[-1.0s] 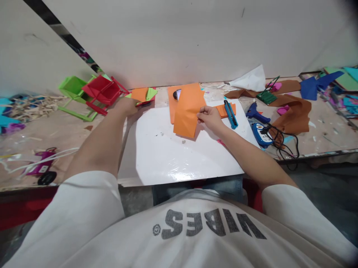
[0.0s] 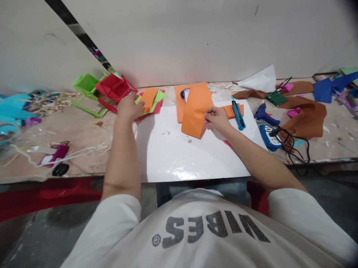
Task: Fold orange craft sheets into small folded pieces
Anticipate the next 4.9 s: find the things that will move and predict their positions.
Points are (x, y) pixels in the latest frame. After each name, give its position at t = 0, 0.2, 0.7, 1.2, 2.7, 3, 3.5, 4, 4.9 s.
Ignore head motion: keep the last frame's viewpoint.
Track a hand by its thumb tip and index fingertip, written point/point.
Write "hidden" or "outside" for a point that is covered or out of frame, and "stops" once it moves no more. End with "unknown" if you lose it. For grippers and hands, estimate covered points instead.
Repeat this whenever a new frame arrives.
orange craft sheet: (197, 112) (194, 115) (196, 122) (193, 126) (194, 133) (193, 133) (195, 133) (195, 134) (198, 132)
left hand: (147, 101)/(141, 96) (181, 106)/(173, 98) (192, 113)/(190, 120) (181, 109)/(182, 118) (187, 116)/(183, 111) (178, 109)/(175, 100) (185, 109)/(180, 119) (184, 108)/(180, 115) (189, 115)/(185, 120)
right hand: (203, 117)/(206, 115) (200, 116)/(205, 116) (201, 107)/(207, 117) (200, 111)/(206, 122) (197, 114)/(206, 126) (198, 113)/(208, 126) (198, 112)/(210, 124) (197, 113)/(209, 123) (201, 110)/(211, 121)

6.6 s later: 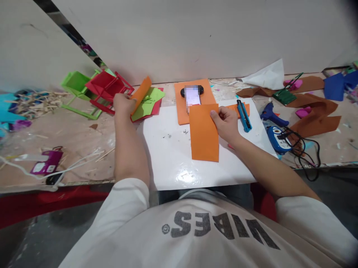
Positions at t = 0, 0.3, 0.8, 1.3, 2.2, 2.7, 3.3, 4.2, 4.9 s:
left hand: (135, 101)/(133, 102) (143, 101)/(137, 105) (138, 103)/(137, 99) (148, 105)/(143, 104) (144, 101)/(134, 87) (150, 105)/(141, 99) (148, 103)/(140, 98) (151, 102)/(143, 99) (149, 105)/(141, 97)

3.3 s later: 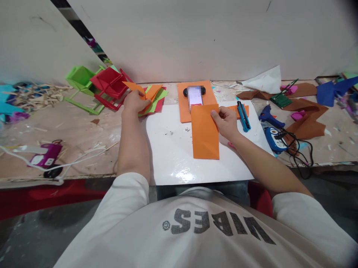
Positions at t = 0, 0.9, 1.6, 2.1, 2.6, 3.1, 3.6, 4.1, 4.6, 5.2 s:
orange craft sheet: (205, 131) (205, 132) (205, 131) (205, 131) (206, 129) (203, 126) (203, 114) (202, 123) (201, 128) (199, 129)
left hand: (150, 101)/(143, 95) (154, 100)/(146, 97) (152, 102)/(144, 94) (154, 103)/(142, 90) (158, 64)/(148, 61) (199, 114)/(190, 110) unknown
right hand: (210, 109)/(218, 119) (209, 109)/(217, 119) (209, 109)/(218, 120) (210, 110)/(218, 120) (213, 107)/(220, 117) (210, 111)/(210, 114) (214, 110)/(203, 114) (208, 110)/(216, 107) (203, 113)/(211, 117) (204, 112)/(209, 121)

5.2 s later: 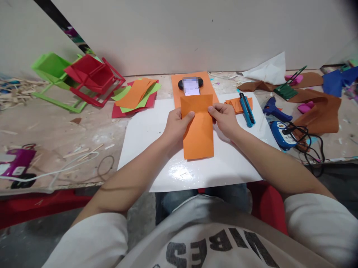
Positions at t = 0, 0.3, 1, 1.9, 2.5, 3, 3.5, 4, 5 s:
orange craft sheet: (198, 126) (199, 125) (199, 126) (200, 119) (198, 127) (203, 122) (200, 116) (201, 118) (200, 123)
left hand: (200, 108)/(197, 111) (196, 106)/(194, 105) (194, 106)/(184, 110) (198, 105)/(195, 111) (192, 107)/(188, 112) (201, 113)/(191, 110) (196, 113)/(188, 104) (198, 119)/(192, 103) (195, 117)/(196, 114)
right hand: (204, 105)/(210, 116) (205, 106)/(211, 106) (203, 110)/(206, 102) (204, 104)/(209, 112) (206, 107)/(207, 107) (202, 111)/(208, 99) (201, 109)/(212, 107) (206, 113)/(207, 112) (198, 114)/(205, 115)

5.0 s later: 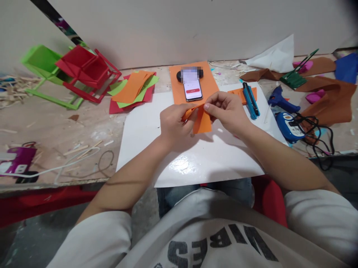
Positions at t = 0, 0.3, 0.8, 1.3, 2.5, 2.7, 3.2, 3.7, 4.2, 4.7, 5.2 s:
orange craft sheet: (200, 116) (195, 116) (196, 119) (201, 119) (196, 119) (195, 118) (195, 118) (200, 119) (207, 119) (203, 114) (202, 120)
left hand: (195, 109)/(196, 107) (200, 108)/(196, 108) (204, 109)/(197, 114) (203, 107)/(195, 110) (207, 111)/(197, 113) (205, 108)/(197, 110) (205, 107)/(195, 111) (199, 119)/(192, 95) (200, 112)/(191, 103) (196, 104)/(190, 100) (204, 109)/(193, 104)
right hand: (198, 106)/(206, 107) (200, 113)/(202, 105) (201, 111)/(204, 111) (207, 110)/(202, 107) (203, 117)/(206, 112) (202, 113)/(203, 104) (202, 111)/(205, 109) (208, 102)/(211, 108) (214, 97)/(214, 102) (211, 100)/(213, 101) (207, 108)/(209, 106)

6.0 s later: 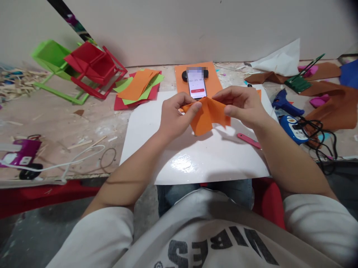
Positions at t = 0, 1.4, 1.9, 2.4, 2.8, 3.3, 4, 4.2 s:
orange craft sheet: (208, 114) (204, 114) (203, 95) (211, 96) (208, 94) (208, 96) (213, 107) (211, 108)
left hand: (205, 102)/(192, 108) (198, 96)/(191, 108) (183, 88)/(182, 99) (198, 95)/(192, 100) (196, 94)/(189, 102) (201, 101)/(191, 107) (194, 101)/(191, 102) (192, 99)/(191, 101)
right hand: (222, 109)/(213, 100) (202, 117)/(205, 111) (202, 110)/(202, 101) (208, 101)/(212, 96) (207, 104)/(209, 96) (207, 102)/(209, 97) (215, 98)/(217, 96) (216, 99)/(217, 102)

